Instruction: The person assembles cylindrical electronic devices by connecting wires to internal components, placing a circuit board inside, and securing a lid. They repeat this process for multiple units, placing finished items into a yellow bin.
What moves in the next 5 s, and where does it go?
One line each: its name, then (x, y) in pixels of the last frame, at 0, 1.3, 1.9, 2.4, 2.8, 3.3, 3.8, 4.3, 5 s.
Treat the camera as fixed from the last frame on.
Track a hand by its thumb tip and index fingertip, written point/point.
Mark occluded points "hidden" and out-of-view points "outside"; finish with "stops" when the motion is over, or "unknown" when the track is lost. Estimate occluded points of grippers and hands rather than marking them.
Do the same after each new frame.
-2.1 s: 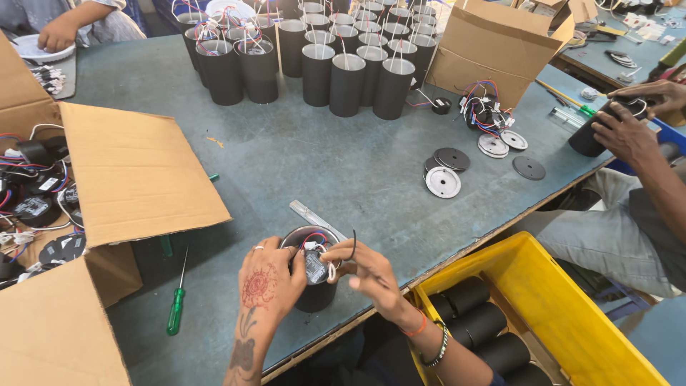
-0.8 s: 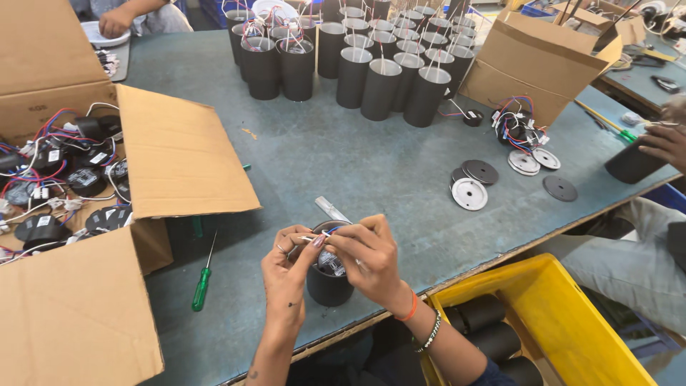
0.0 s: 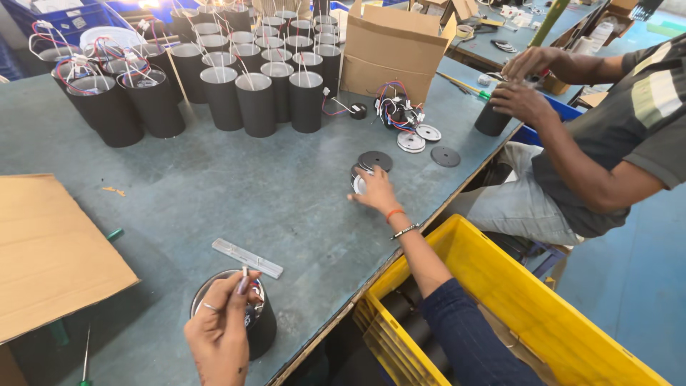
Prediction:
black cylindrical housing with wires: (242, 318) (242, 318) (242, 318) (242, 318) (242, 318) (242, 318) (242, 318) (261, 310) (264, 310)
round black lid: (362, 184) (216, 297) (212, 323) (217, 323) (217, 321) (215, 324) (215, 323) (218, 318) (217, 311)
left hand: (243, 285)/(251, 273) (245, 282)/(249, 270) (208, 312)/(199, 299) (239, 296)/(232, 293) (189, 304)/(181, 301) (212, 338)/(199, 313) (226, 336)/(203, 322) (290, 329)/(227, 289) (291, 325)/(233, 286)
right hand: (349, 196)/(354, 169) (274, 279)/(240, 247) (254, 339)/(250, 242) (247, 353)/(243, 257) (257, 338)/(230, 279) (276, 322)/(206, 285) (278, 323)/(205, 289) (289, 313)/(208, 303) (283, 315)/(217, 291)

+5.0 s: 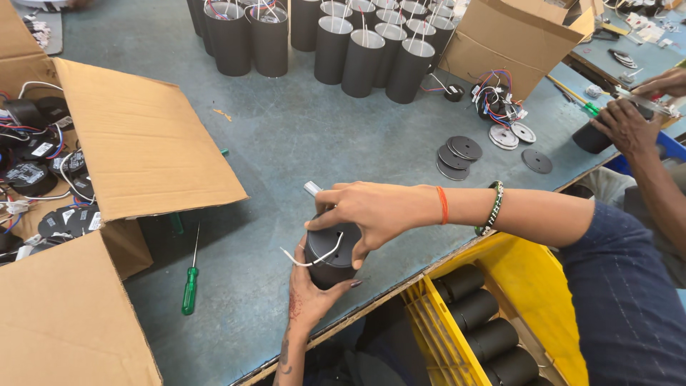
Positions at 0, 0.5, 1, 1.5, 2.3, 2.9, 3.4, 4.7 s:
black cylindrical housing with wires: (331, 261) (333, 260) (334, 257) (335, 258) (335, 257) (337, 257) (338, 257) (366, 262)
left hand: (355, 281)/(309, 231) (356, 280)/(310, 232) (357, 280)/(313, 232) (358, 279)/(314, 232) (359, 278)/(314, 232) (360, 279)/(318, 232) (360, 278)/(317, 232) (317, 214)/(321, 202)
right hand: (365, 266)/(311, 228) (368, 263)/(312, 227) (346, 266)/(332, 212) (371, 259)/(316, 222) (368, 263)/(317, 223) (367, 265)/(324, 218) (365, 266)/(321, 217) (345, 276)/(347, 257)

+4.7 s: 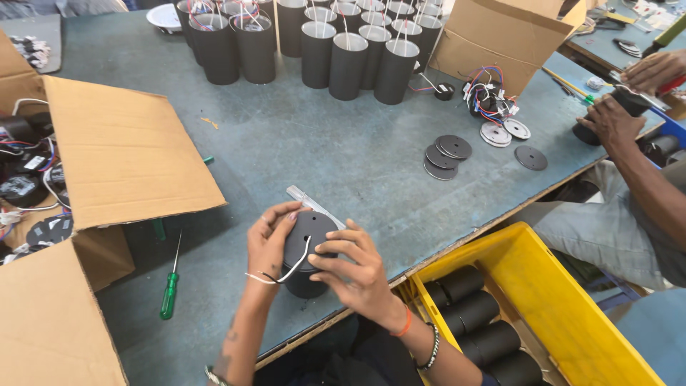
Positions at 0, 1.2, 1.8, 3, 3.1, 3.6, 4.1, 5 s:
black cylindrical housing with wires: (307, 264) (292, 260) (304, 256) (303, 263) (303, 262) (302, 263) (303, 263) (307, 250)
round black lid: (311, 240) (289, 242) (305, 241) (304, 248) (305, 248) (304, 247) (307, 245) (308, 235)
clear plastic bar tool: (316, 208) (302, 205) (304, 167) (271, 244) (276, 248) (289, 245) (302, 246) (308, 230)
left hand: (292, 217)/(296, 205) (297, 284)/(257, 239) (326, 285)/(278, 240) (321, 287)/(293, 249) (322, 289)/(295, 249) (322, 290)/(280, 235) (326, 287)/(280, 237) (326, 258)/(263, 232)
right hand: (316, 277)/(315, 258) (307, 215)/(305, 200) (308, 191)/(294, 183) (288, 259)/(252, 240) (286, 262)/(251, 241) (292, 268)/(270, 257) (309, 236)/(271, 234) (303, 239)/(337, 232)

